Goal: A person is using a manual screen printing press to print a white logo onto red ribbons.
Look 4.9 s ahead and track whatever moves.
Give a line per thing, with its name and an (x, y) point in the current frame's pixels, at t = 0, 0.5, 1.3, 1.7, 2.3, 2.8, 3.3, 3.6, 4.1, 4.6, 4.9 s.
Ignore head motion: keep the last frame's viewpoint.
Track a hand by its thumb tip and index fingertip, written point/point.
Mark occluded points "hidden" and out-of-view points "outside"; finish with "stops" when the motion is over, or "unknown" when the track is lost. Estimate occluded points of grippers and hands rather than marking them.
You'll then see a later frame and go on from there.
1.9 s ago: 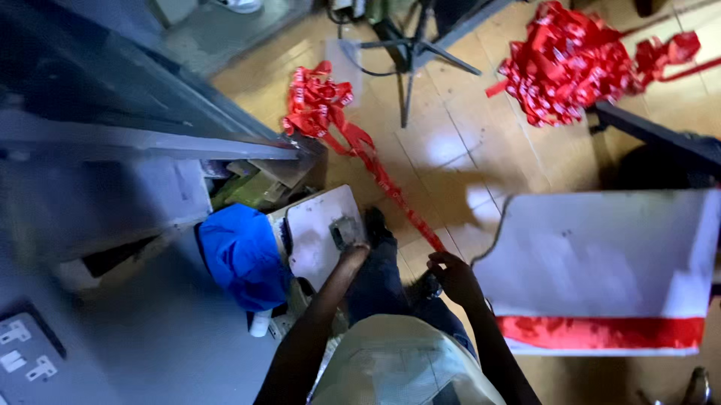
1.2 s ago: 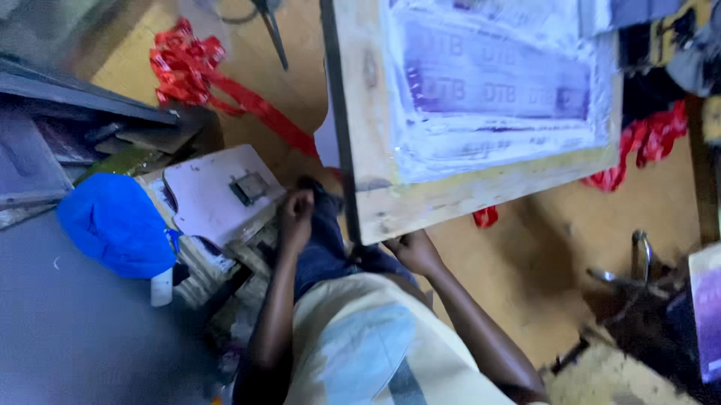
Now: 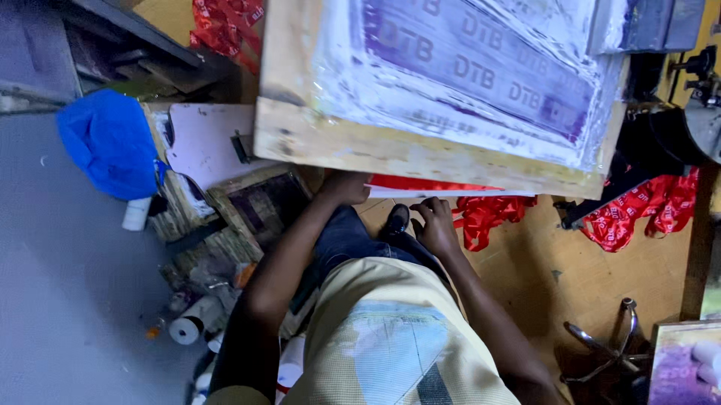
wooden screen printing frame: (451, 56) (451, 56) (451, 56) (451, 56) (451, 56) (451, 56) (451, 56) (451, 56) (465, 75) (472, 83) (456, 123)
red satin ribbon: (434, 187) (439, 188) (435, 187) (442, 186) (417, 189) (425, 190) (433, 187) (428, 188) (391, 230) (391, 230) hidden
left hand: (371, 189)/(366, 184) (359, 198)/(361, 182) (348, 214)/(348, 199) (372, 223)/(364, 189) (378, 210)/(357, 179) (374, 186)/(345, 164) (371, 192)/(343, 170) (376, 201)/(354, 174) (350, 231)/(335, 210) (329, 218)/(338, 221) (288, 227)/(314, 234)
right hand: (414, 221)/(412, 209) (428, 219)/(429, 212) (404, 220)/(411, 196) (380, 216)/(397, 180) (469, 209)/(491, 185) (497, 186)/(506, 174) (531, 178)/(534, 171) (510, 175)/(521, 186) (455, 202)/(500, 188) (488, 201)/(483, 206) (471, 261)/(478, 256)

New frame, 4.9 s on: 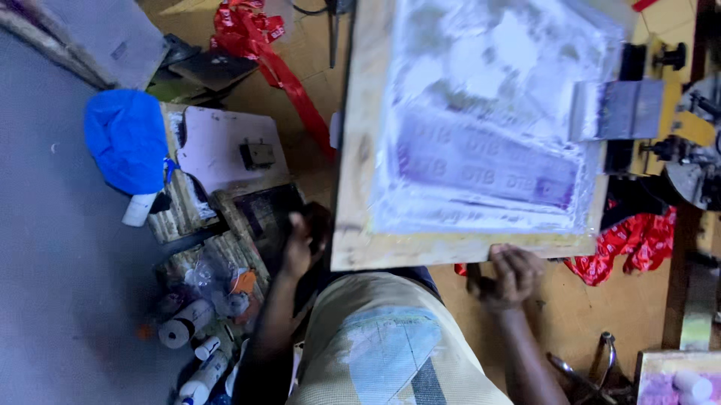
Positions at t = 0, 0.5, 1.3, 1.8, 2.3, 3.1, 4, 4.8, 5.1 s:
wooden screen printing frame: (479, 118) (433, 157) (424, 158) (431, 152) (429, 149) (432, 154) stops
small grey squeegee: (617, 110) (617, 110) (531, 165) (466, 195) (514, 197) (349, 193) (427, 185) (374, 186) (508, 169)
left hand: (297, 217)/(320, 229) (307, 231)/(304, 242) (327, 212)/(329, 232) (331, 215)/(336, 239) (332, 214)/(332, 234) (332, 223)/(328, 242) (332, 216)/(331, 235) (335, 221)/(330, 240) (338, 232)/(333, 221)
right hand: (480, 254)/(488, 249) (500, 215)/(510, 198) (508, 177)/(511, 168) (463, 210)/(471, 197) (519, 207)/(529, 206) (357, 217)/(368, 198) (434, 209)/(444, 201) (390, 207)/(398, 197) (509, 177)/(523, 169)

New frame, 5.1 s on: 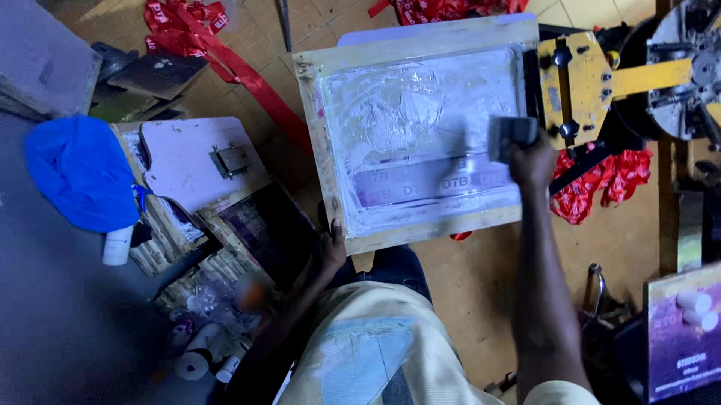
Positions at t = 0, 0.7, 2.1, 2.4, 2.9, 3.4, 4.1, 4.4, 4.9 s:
wooden screen printing frame: (422, 133) (432, 131) outside outside (557, 23) stops
small grey squeegee: (513, 137) (544, 104) outside stops
red satin ribbon: hidden hidden hidden hidden (452, 167) (459, 169) (485, 176) (519, 196) (422, 182)
left hand: (341, 229)/(334, 219) (331, 216)/(332, 237) (333, 198)/(341, 203) (336, 179)/(345, 177) (349, 184)/(348, 184) (347, 186)/(344, 186) (348, 184)/(345, 187) (319, 205)/(317, 208) (229, 207)/(219, 208)
right hand: (509, 143)/(522, 132) (515, 137)/(537, 120) (526, 167)/(550, 158) (567, 147)/(568, 147) (538, 171)/(543, 182) (551, 159)/(545, 168) (582, 176)/(579, 181) (659, 210)/(652, 193) (582, 160)/(589, 177)

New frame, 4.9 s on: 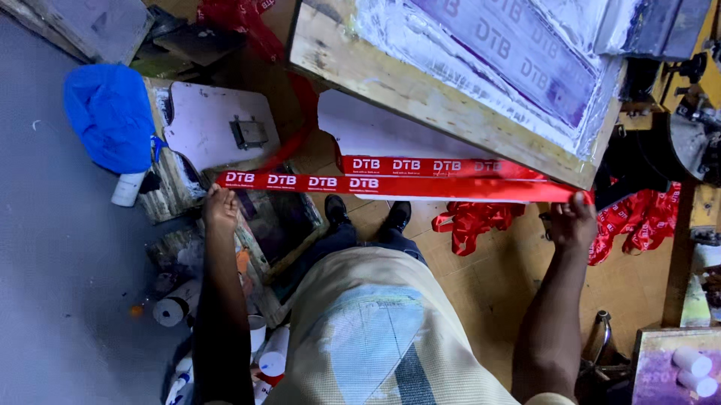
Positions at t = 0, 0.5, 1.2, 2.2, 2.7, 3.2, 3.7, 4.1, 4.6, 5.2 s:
red satin ribbon: (394, 186) (367, 185) (370, 183) (372, 179) (374, 177) (433, 185) stops
red satin ribbon: (434, 166) (434, 166) (434, 166) (434, 166) (434, 166) (434, 166) (434, 166) (418, 157) (429, 161) (446, 173)
left hand: (225, 185)/(216, 185) (176, 172)/(179, 185) (184, 180)/(189, 182) (193, 173)/(197, 177) (196, 174)/(201, 174) (363, 195)/(358, 174) (342, 194)/(342, 179) (326, 154)/(331, 161) (331, 155)/(340, 162) (335, 166)/(338, 170)
right hand: (576, 190)/(582, 208) (538, 191)/(542, 197) (541, 190)/(544, 197) (550, 187)/(551, 198) (546, 185)/(553, 199) (395, 201)/(407, 190) (522, 188)/(528, 182) (507, 180)/(504, 182) (510, 183)/(521, 170) (554, 175)/(547, 182)

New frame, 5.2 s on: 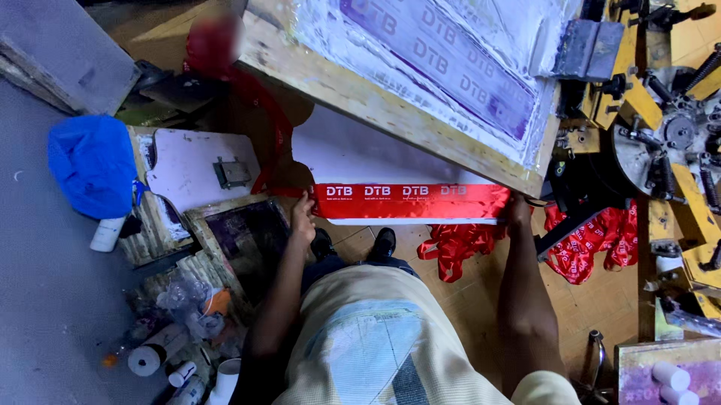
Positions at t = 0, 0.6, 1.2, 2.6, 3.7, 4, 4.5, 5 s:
red satin ribbon: (411, 192) (410, 196) (423, 217) (336, 199) (345, 197) (342, 196) (343, 197) (363, 197)
left hand: (305, 188)/(310, 193) (315, 200)/(314, 197) (293, 192)/(293, 191) (197, 187)/(200, 190) (177, 196)/(177, 190) (173, 195)/(171, 189) (172, 194)/(177, 188) (196, 197)/(198, 205)
right hand: (514, 193)/(509, 200) (518, 192)/(520, 199) (567, 242)/(552, 223) (476, 211)/(466, 209) (516, 207)/(520, 213) (513, 202)/(518, 209) (511, 201)/(516, 206) (513, 203)/(525, 212)

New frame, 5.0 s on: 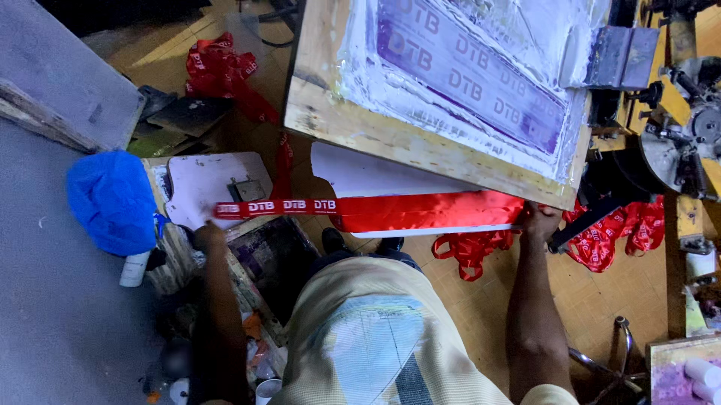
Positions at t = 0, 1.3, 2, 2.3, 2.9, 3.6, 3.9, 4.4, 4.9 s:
wooden screen printing frame: (445, 68) (468, 19) (414, 153) (413, 158) (411, 155) (408, 153) (403, 149) (399, 152) (406, 148)
small grey squeegee: (611, 57) (611, 57) (541, 125) (494, 140) (483, 193) (460, 196) (344, 197) (457, 193) (451, 192)
red satin ribbon: (377, 205) (411, 194) hidden hidden hidden hidden hidden hidden hidden
left hand: (210, 220)/(212, 228) (325, 207)/(339, 221) (297, 250)/(305, 251) (301, 238)/(306, 243) (315, 230)/(313, 231) (319, 232)/(322, 244) (316, 230)/(322, 243) (320, 229)/(320, 243) (321, 241)/(321, 228)
right hand: (533, 199)/(546, 208) (480, 185)/(489, 180) (561, 128)/(581, 125) (499, 146)/(509, 135) (493, 201)/(501, 191) (462, 211)/(475, 205) (358, 219)/(364, 204) (465, 204)/(472, 210) (459, 203)/(468, 200)

